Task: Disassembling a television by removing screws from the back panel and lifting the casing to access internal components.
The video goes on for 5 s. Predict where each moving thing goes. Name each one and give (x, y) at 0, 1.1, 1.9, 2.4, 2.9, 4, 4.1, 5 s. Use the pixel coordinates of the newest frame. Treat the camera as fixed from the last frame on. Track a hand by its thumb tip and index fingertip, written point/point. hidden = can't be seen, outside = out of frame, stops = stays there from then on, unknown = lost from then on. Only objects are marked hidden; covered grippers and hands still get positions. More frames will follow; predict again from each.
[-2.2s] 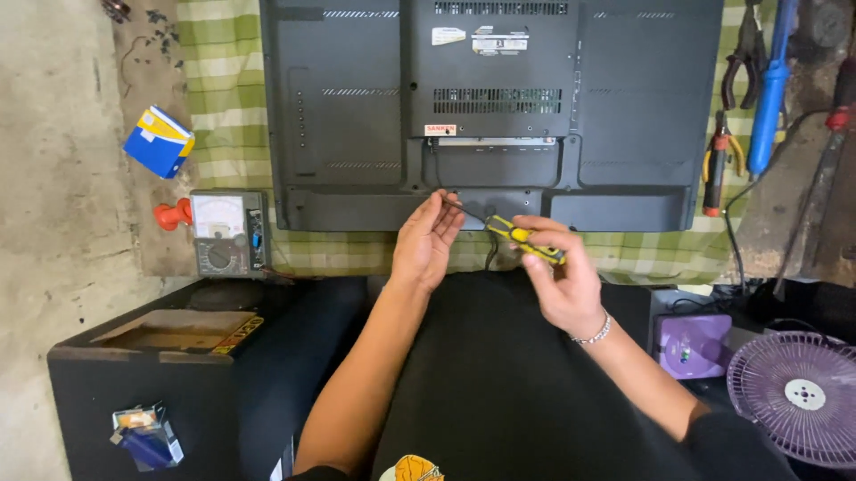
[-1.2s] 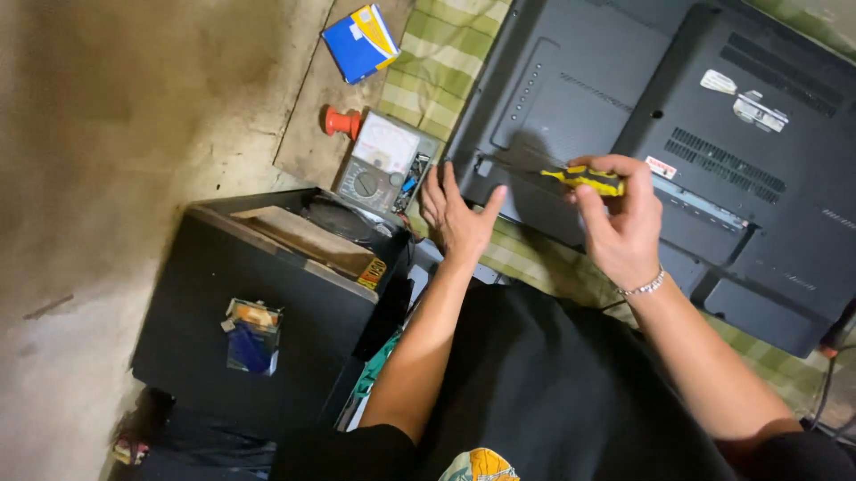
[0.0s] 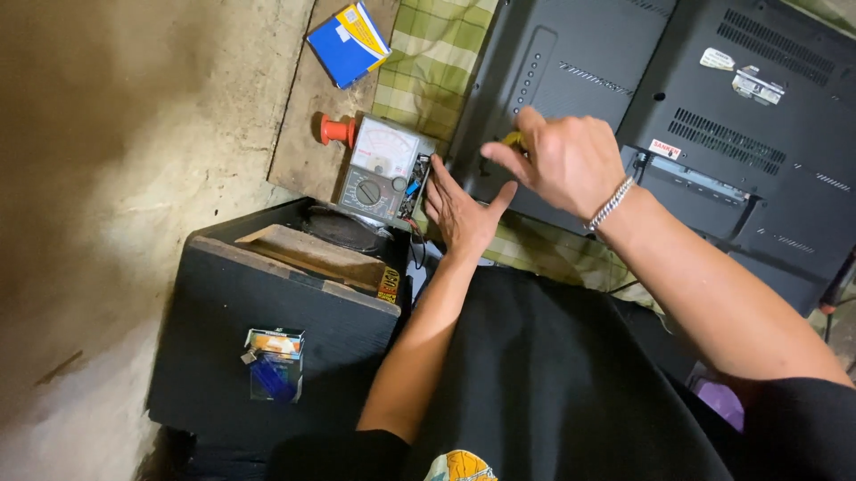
yellow and black screwdriver: (512, 140) (509, 145) (499, 140) hidden hidden (595, 117) (662, 127) (834, 228)
left hand: (516, 188)/(433, 159) (448, 203)/(435, 182) (439, 191)/(432, 184) (365, 36)/(358, 31) outside (454, 40)/(451, 43) (484, 85)/(484, 81) (648, 153)/(657, 147)
right hand: (492, 154)/(531, 140) (506, 144)/(515, 128) (506, 144)/(516, 142) (509, 142)/(513, 140) (507, 134)/(517, 131) (589, 137)/(601, 111) (660, 151)/(673, 119) (837, 243)/(849, 225)

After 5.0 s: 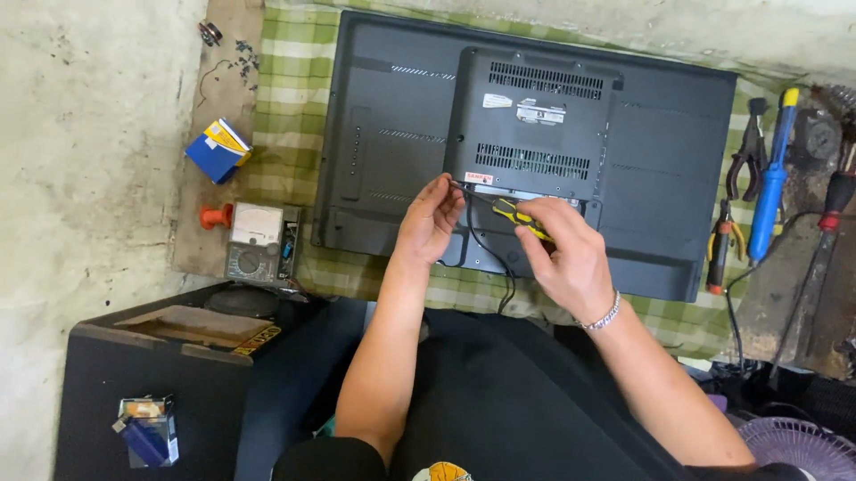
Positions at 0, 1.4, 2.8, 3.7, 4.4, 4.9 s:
yellow and black screwdriver: (511, 214) (517, 181) hidden hidden hidden hidden
left hand: (443, 184)/(449, 177) (465, 176)/(451, 158) (497, 188)/(501, 174) (484, 187)/(482, 177) (473, 180)/(472, 155) (470, 173)/(451, 142)
right hand: (521, 226)/(518, 209) (523, 191)/(518, 176) (508, 161)/(516, 163) (488, 170)/(498, 158) (491, 169)/(507, 163) (489, 174)/(499, 165)

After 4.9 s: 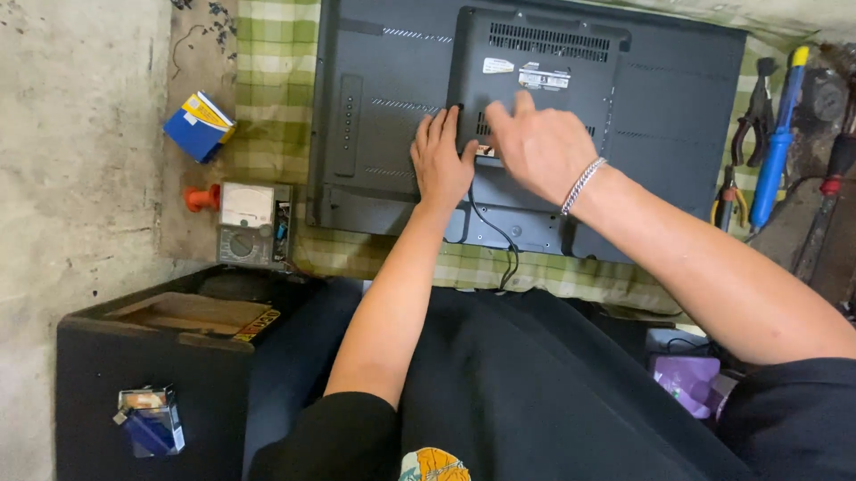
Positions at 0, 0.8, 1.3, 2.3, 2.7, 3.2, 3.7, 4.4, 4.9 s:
yellow and black screwdriver: hidden (503, 148) (518, 139) (548, 120) (544, 92) (536, 100) (532, 115) (629, 230) (718, 131)
left hand: (473, 141)/(452, 107) (468, 140)/(452, 106) (470, 143)/(453, 108) (392, 93)/(385, 78) (215, 69)/(213, 67) (237, 54)/(230, 50) (425, 95)/(427, 94) (538, 185)/(541, 185) (604, 91)/(584, 46)
right hand: (498, 140)/(508, 130) (515, 136)/(523, 134) (507, 141)/(515, 134) (558, 122)/(579, 118) (559, 111)/(574, 93) (550, 115)/(563, 96) (538, 135)/(545, 108) (634, 242)/(645, 224) (720, 141)/(745, 133)

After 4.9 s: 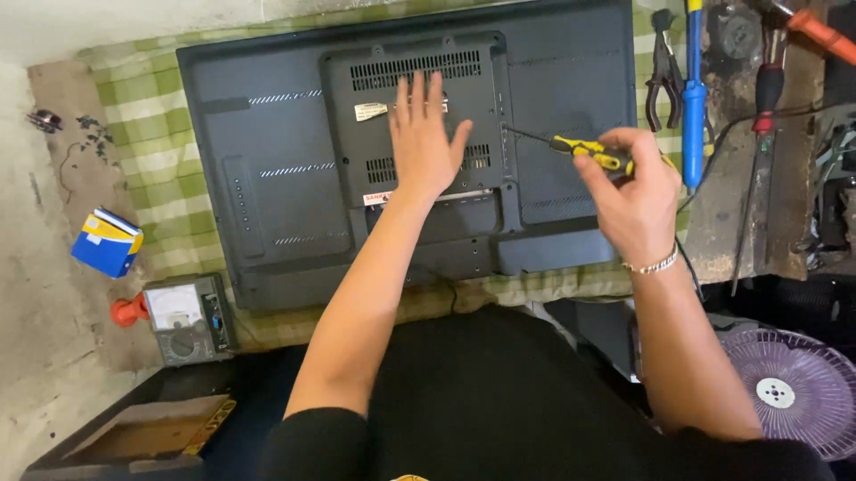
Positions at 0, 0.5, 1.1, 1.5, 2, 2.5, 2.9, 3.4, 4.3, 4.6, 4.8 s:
yellow and black screwdriver: (578, 148) (552, 142) (521, 175) (505, 182) (488, 185) (507, 182) hidden hidden (490, 196) (498, 202) (503, 208)
left hand: (470, 119)/(437, 78) (479, 116)/(451, 65) (479, 116)/(452, 66) (480, 118)/(451, 68) (475, 121)/(449, 69) (506, 187)/(516, 167) (493, 194)/(493, 196) (377, 171)/(357, 141) (367, 174)/(335, 146) stops
right hand: (582, 159)/(604, 145) (557, 148)/(575, 129) (529, 182)/(544, 163) (511, 196)/(520, 176) (484, 197)/(518, 195) (500, 196)/(511, 169) (491, 187)/(516, 189) (500, 183)/(508, 177) (497, 190)/(510, 180) (491, 187)/(523, 200) (499, 188)/(527, 212)

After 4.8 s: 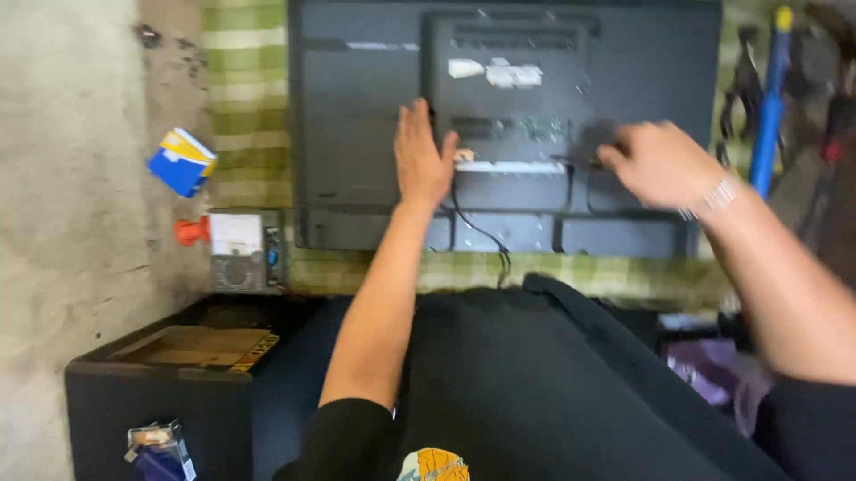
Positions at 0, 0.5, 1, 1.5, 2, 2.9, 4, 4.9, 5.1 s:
yellow and black screwdriver: (599, 164) (567, 75) (501, 66) (576, 88) (549, 98) (514, 132) (487, 145) (476, 110) (473, 107)
left hand: (451, 130)/(421, 99) (461, 122)/(408, 54) (409, 79)/(387, 42) (159, 66)/(150, 63) (160, 69)/(159, 74) (179, 88)/(173, 86) (411, 128)/(407, 120) (416, 112)/(426, 110) (411, 117)/(421, 115)
right hand: (602, 143)/(622, 172) (556, 100)/(572, 75) (500, 80)/(504, 55) (568, 106)/(575, 81) (542, 118)/(551, 86) (515, 147)/(513, 120) (497, 165)/(491, 140) (485, 124)/(481, 105) (482, 123)/(477, 103)

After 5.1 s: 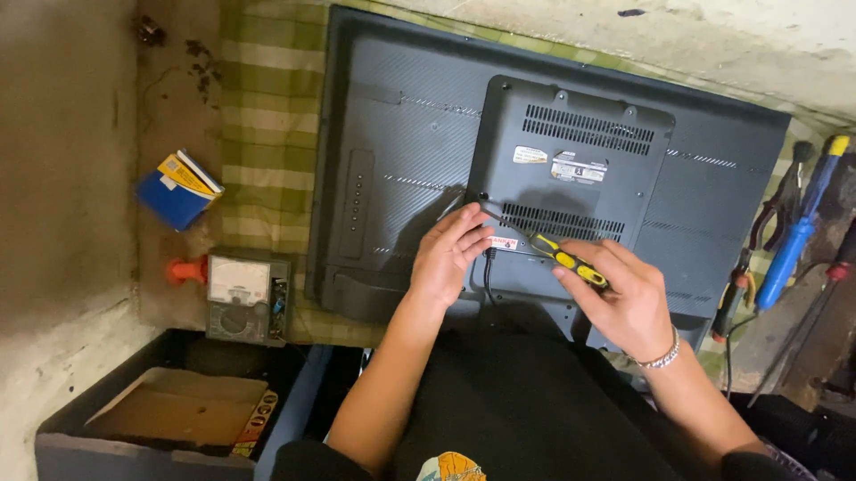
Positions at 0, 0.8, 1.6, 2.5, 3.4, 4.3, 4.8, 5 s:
yellow and black screwdriver: (554, 253) (546, 259) (531, 211) (489, 202) hidden (491, 211) hidden hidden
left hand: (466, 214)/(475, 207) (475, 219)/(484, 213) (500, 254)/(461, 202) (498, 254)/(463, 206) (497, 250)/(462, 203) (501, 260)/(461, 209) (504, 263)/(464, 209) (461, 233)/(430, 189)
right hand: (560, 272)/(560, 252) (558, 274)/(552, 258) (536, 220)/(535, 206) (499, 209)/(517, 209) (497, 213)/(500, 205) (513, 204)/(510, 196) (503, 222)/(499, 208) (491, 220)/(503, 202)

